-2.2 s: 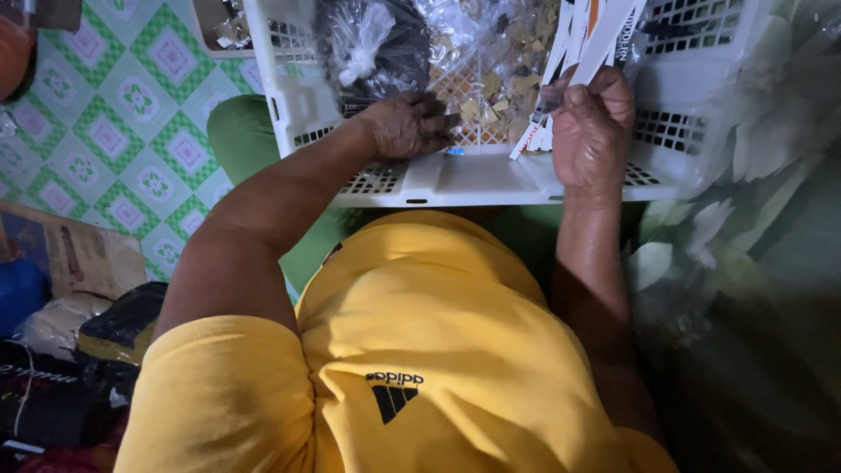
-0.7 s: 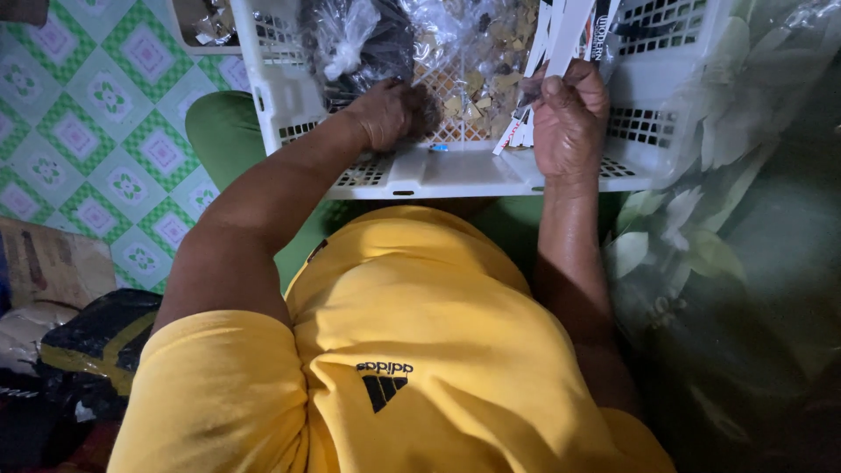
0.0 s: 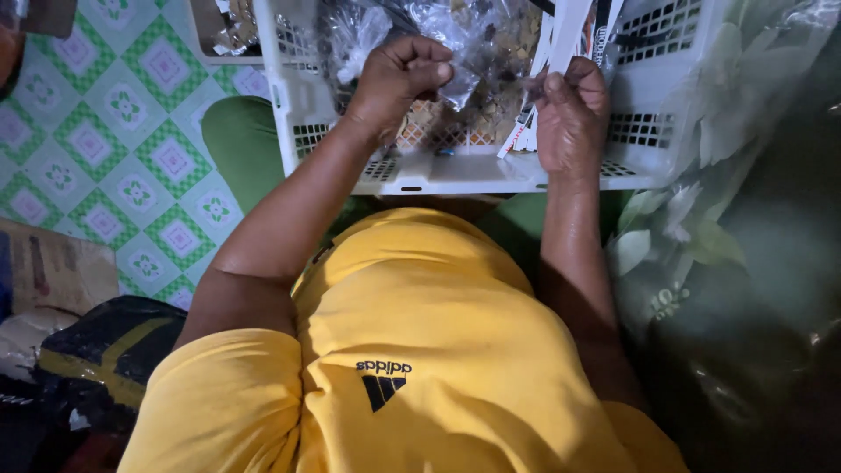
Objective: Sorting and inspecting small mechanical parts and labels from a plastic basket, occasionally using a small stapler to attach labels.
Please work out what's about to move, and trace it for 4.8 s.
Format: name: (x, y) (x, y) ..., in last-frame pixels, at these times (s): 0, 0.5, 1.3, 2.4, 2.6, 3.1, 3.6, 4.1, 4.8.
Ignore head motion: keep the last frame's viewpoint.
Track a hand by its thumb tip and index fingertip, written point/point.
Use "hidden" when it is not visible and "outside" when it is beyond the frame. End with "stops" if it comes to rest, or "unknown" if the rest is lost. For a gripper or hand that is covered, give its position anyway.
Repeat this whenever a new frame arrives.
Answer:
long white paper strip: (570, 29) (543, 6) (547, 20) (484, 3) (479, 5) (499, 4) outside outside outside
small clear packet of dark pieces: (456, 81) (476, 91) (428, 94) (494, 100) (497, 99) (491, 83) (467, 34) (467, 39) (483, 68)
left hand: (445, 74)/(446, 57) (464, 81)/(456, 37) (416, 98)/(407, 95) (486, 89)/(475, 52) (491, 90)/(472, 78) (472, 71)/(467, 67) (429, 21)/(420, 4) (446, 40)/outside (450, 54)/(454, 36)
right hand: (551, 83)/(567, 73) (523, 78)/(539, 64) (530, 80)/(550, 62) (501, 98)/(508, 65) (505, 100)/(513, 65) (521, 89)/(523, 58) (521, 97)/(512, 55) (521, 86)/(523, 50) (521, 89)/(525, 51)

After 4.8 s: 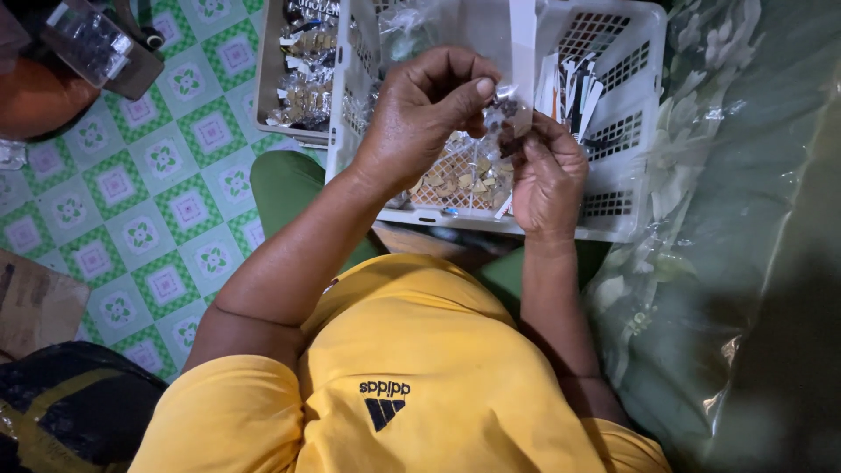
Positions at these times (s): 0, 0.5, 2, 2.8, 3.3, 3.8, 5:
long white paper strip: (523, 42) (529, 43) (505, 59) (532, 67) (523, 70) (525, 67) (521, 75)
small clear packet of dark pieces: (503, 116) (523, 129) (519, 130) (520, 135) (518, 136) (523, 137) (524, 140)
left hand: (487, 91)/(491, 81) (508, 112)/(509, 106) (503, 108)/(506, 104) (507, 118)/(504, 118) (511, 135)/(499, 129) (516, 138)/(501, 132) (479, 136)/(489, 123)
right hand: (528, 142)/(532, 114) (543, 137)/(549, 123) (520, 152)/(528, 145) (544, 147)/(540, 134) (529, 145)/(539, 143) (529, 143)/(533, 139) (537, 143)/(545, 124)

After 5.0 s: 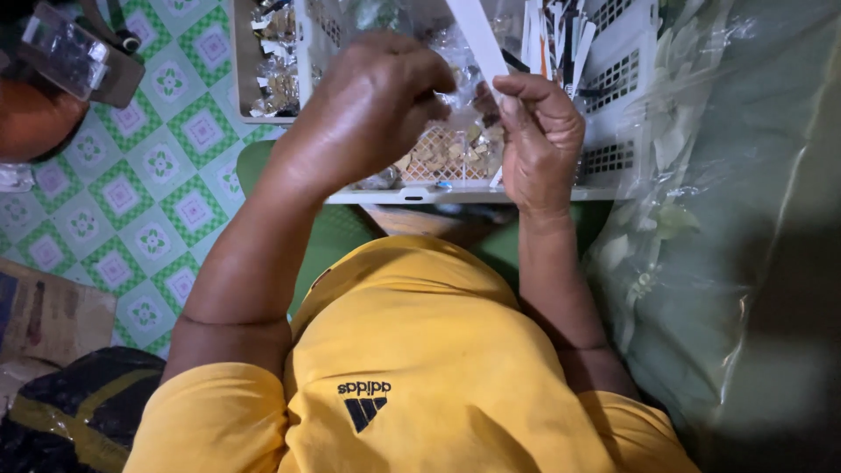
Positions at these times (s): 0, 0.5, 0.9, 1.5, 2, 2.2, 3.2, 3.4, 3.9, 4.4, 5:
long white paper strip: (474, 29) (466, 18) (474, 22) (478, 21) (474, 23) (477, 23) (489, 29) (497, 32) (477, 33) (473, 33) (469, 41)
small clear packet of dark pieces: (488, 102) (485, 97) (490, 100) (499, 109) (488, 113) (485, 108) (482, 115) stops
left hand: (433, 105)/(442, 89) (435, 138)/(446, 105) (464, 130)/(473, 117) (475, 95)/(471, 72) (468, 83)/(467, 76) (469, 78)/(467, 62) (477, 69)/(477, 58) (482, 79)/(481, 71) (482, 97)/(463, 109) (480, 93)/(465, 99) (485, 94)/(469, 101)
right hand: (502, 104)/(508, 82) (499, 106)/(501, 83) (494, 101)/(505, 64) (496, 117)/(510, 78) (502, 108)/(510, 83) (504, 107)/(509, 83) (498, 113)/(507, 88) (505, 105)/(508, 93) (506, 108)/(499, 95) (494, 113)/(498, 89) (494, 113)/(499, 96)

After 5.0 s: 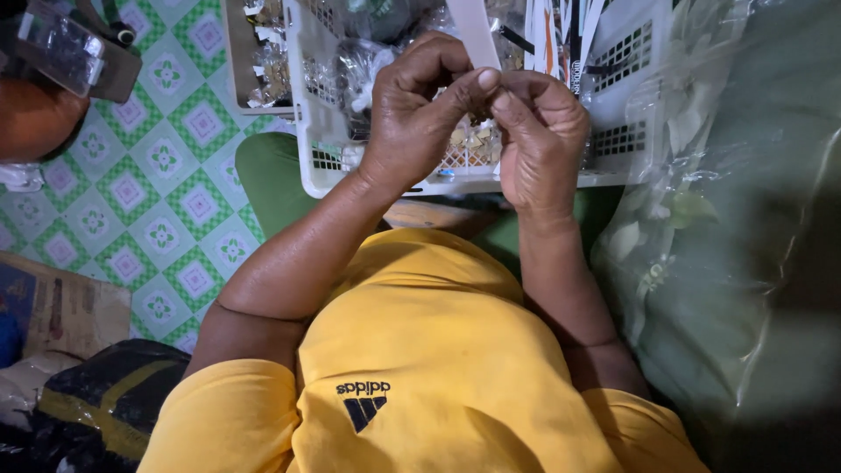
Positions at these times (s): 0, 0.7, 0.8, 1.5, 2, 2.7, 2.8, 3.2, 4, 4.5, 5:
long white paper strip: (472, 24) (522, 37) (523, 30) (512, 14) (467, 11) (432, 10) (418, 12) (417, 14) (446, 9) (466, 21) (548, 42)
small clear packet of dark pieces: (484, 108) (505, 105) (509, 104) (510, 109) (481, 106) (488, 117) (489, 118) hidden hidden (483, 108) (523, 93)
small metal stapler: hidden hidden hidden (405, 68) (415, 55) (447, 73) (448, 72) (450, 71) (465, 72) (430, 43) hidden
left hand: (489, 82)/(473, 89) (406, 132)/(404, 124) (400, 151)/(387, 133) (409, 80)/(402, 64) (416, 94)/(424, 43) (446, 103)/(440, 67) (448, 104)/(442, 64) (450, 98)/(443, 63) (468, 103)/(464, 75) (434, 68)/(428, 53) (375, 127)/(379, 122)
right hand: (500, 101)/(506, 82) (531, 100)/(539, 84) (534, 101)/(540, 90) (533, 100)/(539, 88) (510, 105)/(518, 88) (498, 111)/(503, 93) (497, 110)/(502, 91) (494, 117)/(501, 94) (484, 125)/(502, 109) (489, 114)/(509, 62) (541, 87)/(551, 74)

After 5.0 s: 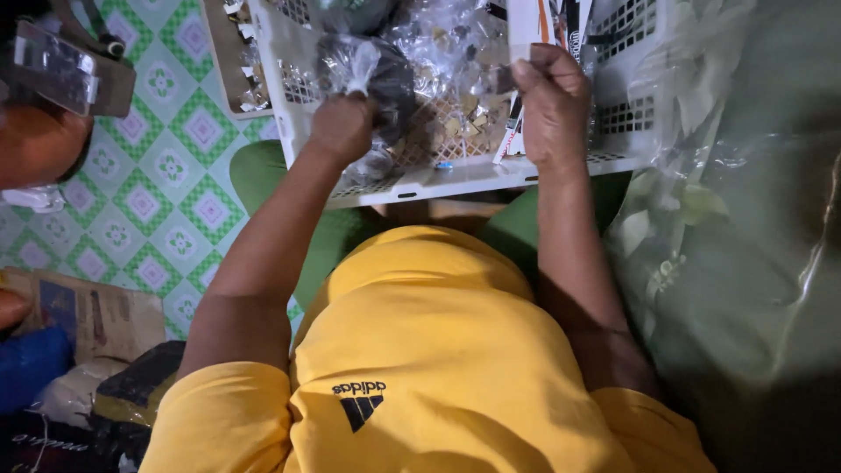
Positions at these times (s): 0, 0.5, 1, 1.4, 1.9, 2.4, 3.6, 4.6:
long white paper strip: (523, 21) (563, 21) (584, 8) (580, 5) (583, 9) (580, 8) outside (435, 3)
small clear packet of dark pieces: (502, 79) (536, 70) (551, 55) (550, 49) (553, 49) (550, 56) hidden hidden
small clear packet of dark pieces: hidden hidden hidden hidden (476, 67) (484, 51) (440, 97) (438, 99)
left hand: (361, 123)/(365, 118) (367, 136)/(367, 136) (480, 98)/(483, 57) (478, 82)/(491, 61) (473, 74)/(475, 62) (474, 57)/(471, 35) (416, 98)/(427, 98) (425, 107)/(424, 92)
right hand: (521, 70)/(530, 55) (554, 68)/(564, 70) (567, 58)/(577, 57) (565, 50)/(577, 42) (569, 49)/(579, 41) (566, 53)/(593, 16) (439, 116)/(452, 56) (446, 104)/(450, 93)

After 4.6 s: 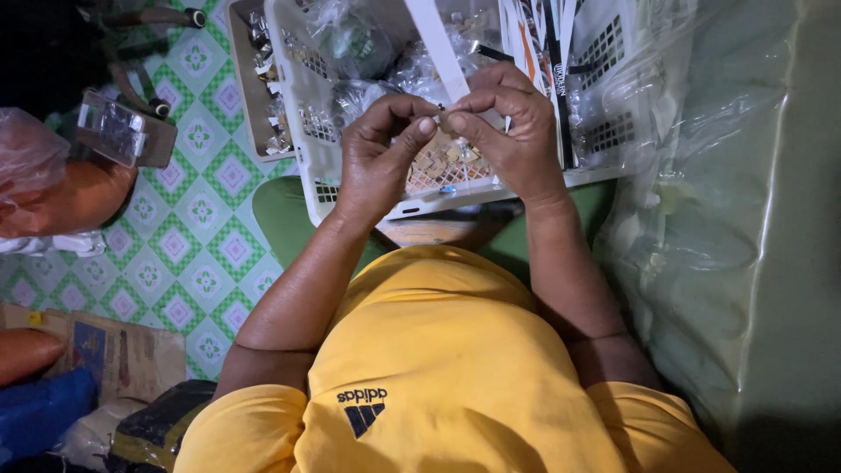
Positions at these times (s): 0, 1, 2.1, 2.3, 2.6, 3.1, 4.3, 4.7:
long white paper strip: (435, 39) (392, 40) (354, 35) (364, 34) (355, 37) (360, 43) (439, 63) (439, 42)
small clear packet of dark pieces: (443, 121) (443, 128) (443, 128) (443, 120) (443, 118) (441, 125) (462, 116) (479, 114)
left hand: (431, 128)/(430, 116) (450, 145)/(448, 145) (421, 99)/(383, 57) (426, 103)/(411, 92) (427, 105)/(415, 111) (432, 110)/(417, 125) (414, 129)/(413, 119) (379, 173)/(379, 165)
right hand: (451, 124)/(453, 114) (455, 133)/(453, 135) (454, 125)/(449, 96) (454, 122)/(450, 95) (462, 124)/(449, 99) (448, 129)/(451, 120) (476, 113)/(479, 96) (483, 112)/(485, 98)

